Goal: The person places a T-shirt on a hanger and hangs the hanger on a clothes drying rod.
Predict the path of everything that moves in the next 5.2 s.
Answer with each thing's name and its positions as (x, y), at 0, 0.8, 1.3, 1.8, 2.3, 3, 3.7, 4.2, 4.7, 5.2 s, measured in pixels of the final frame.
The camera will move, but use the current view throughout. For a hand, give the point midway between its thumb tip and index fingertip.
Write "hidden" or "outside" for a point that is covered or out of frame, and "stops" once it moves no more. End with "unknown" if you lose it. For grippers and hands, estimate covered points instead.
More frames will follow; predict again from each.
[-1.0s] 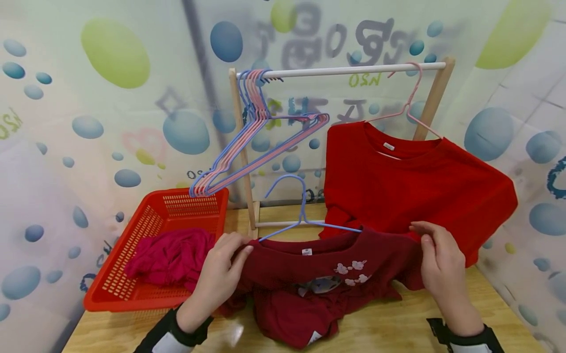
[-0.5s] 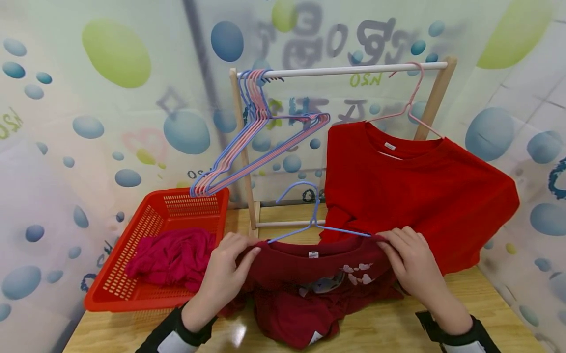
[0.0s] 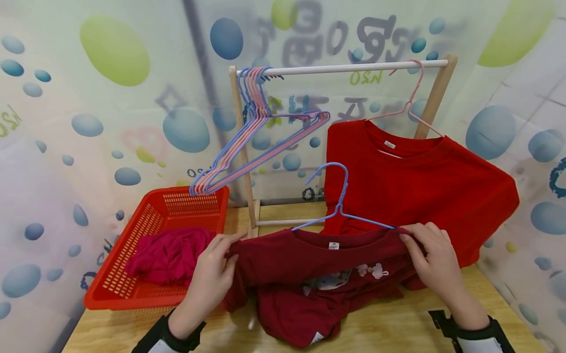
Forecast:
dark red printed T-shirt: (320, 278) (325, 277) (322, 276) (321, 281) (323, 281) (324, 276) (322, 279) (328, 260) (344, 242) (359, 217)
blue hanger: (339, 213) (352, 210) (347, 211) (324, 218) (315, 220) (305, 214) (319, 217) (352, 183) (377, 159) (400, 135)
left hand: (249, 245) (244, 247) (237, 247) (272, 238) (267, 243) (262, 239) (273, 235) (268, 229) (265, 231) (263, 234)
right hand: (405, 232) (415, 232) (411, 232) (392, 235) (404, 227) (432, 234) (392, 241) (413, 234) (431, 217) (444, 196)

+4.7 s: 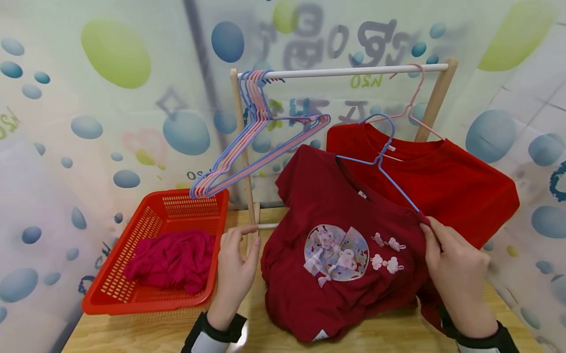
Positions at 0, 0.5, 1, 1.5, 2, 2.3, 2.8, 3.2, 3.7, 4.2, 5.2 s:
dark red printed T-shirt: (345, 245) (360, 219) (363, 212) (367, 208) (369, 211) (370, 213) (371, 214) (378, 212) stops
blue hanger: (378, 162) (401, 138) (399, 116) (394, 109) (390, 112) (384, 118) stops
left hand: (266, 234) (263, 237) (262, 238) (263, 240) (262, 240) (261, 240) (259, 240) (255, 241) (252, 240) (251, 240) (247, 240)
right hand: (433, 220) (446, 199) (447, 170) (445, 156) (442, 156) (441, 156) (425, 150) (336, 154) (265, 159) (245, 149) (244, 144)

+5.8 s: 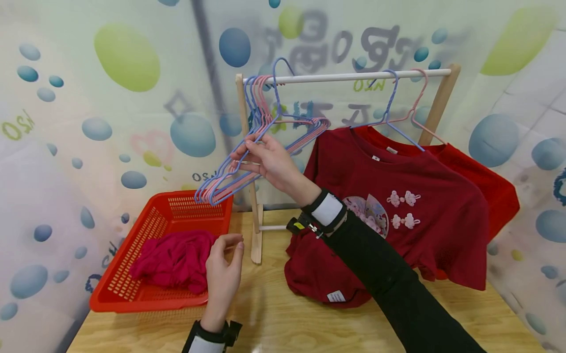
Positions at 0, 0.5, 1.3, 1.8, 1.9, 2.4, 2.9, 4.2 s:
blue hanger: (276, 131) (278, 155) (299, 225) (323, 230) (324, 231) (326, 234) (324, 240) (331, 253)
left hand: (248, 240) (245, 240) (242, 239) (240, 239) (239, 239) (230, 238) (217, 235) (171, 215)
right hand: (254, 142) (261, 171) (297, 234) (323, 245) (326, 247) (337, 257) (348, 259) (370, 262)

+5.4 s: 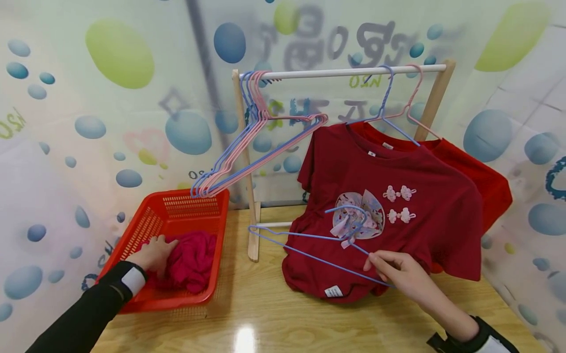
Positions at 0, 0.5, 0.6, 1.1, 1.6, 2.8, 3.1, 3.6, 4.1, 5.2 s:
blue hanger: (336, 249) (338, 249) (339, 248) (343, 246) (356, 240) (368, 235) (367, 234) (366, 234) (369, 235) (373, 237)
magenta T-shirt: hidden (183, 261) (181, 260) (168, 249) (196, 235) (285, 273) (289, 269) (286, 270) (279, 273) (275, 277)
right hand: (374, 261) (377, 262) (378, 262) (385, 261) (392, 256) (400, 252) (399, 253) (397, 253) (398, 254) (404, 255)

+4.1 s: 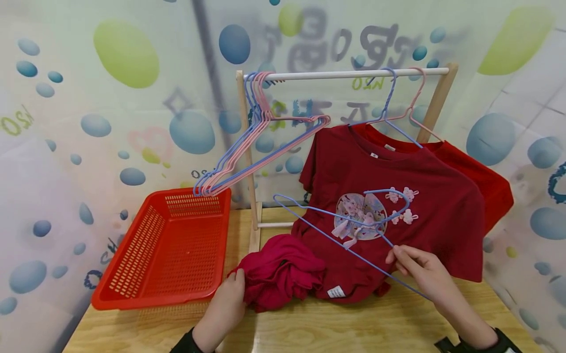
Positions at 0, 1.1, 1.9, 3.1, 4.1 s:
blue hanger: (370, 236) (374, 238) (385, 243) (399, 252) (392, 254)
magenta T-shirt: (279, 272) (274, 272) (267, 270) (264, 263) (266, 266)
left hand: (251, 287) (247, 245) (259, 232) (255, 214) (265, 215)
right hand: (399, 255) (405, 257) (419, 260) (440, 267) (434, 270)

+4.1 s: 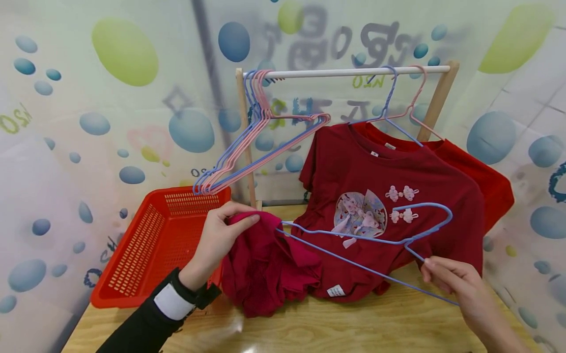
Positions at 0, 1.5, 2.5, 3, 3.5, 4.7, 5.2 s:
blue hanger: (392, 253) (377, 254) (368, 255) (367, 253) (361, 252) (339, 250) (330, 246)
magenta T-shirt: (265, 265) (267, 271) (271, 276) (272, 277) (272, 276) stops
left hand: (264, 214) (280, 231) (292, 249) (296, 251) (298, 246) (302, 243) (303, 239)
right hand: (434, 270) (414, 267) (405, 264) (405, 262) (399, 260) (376, 258) (367, 254)

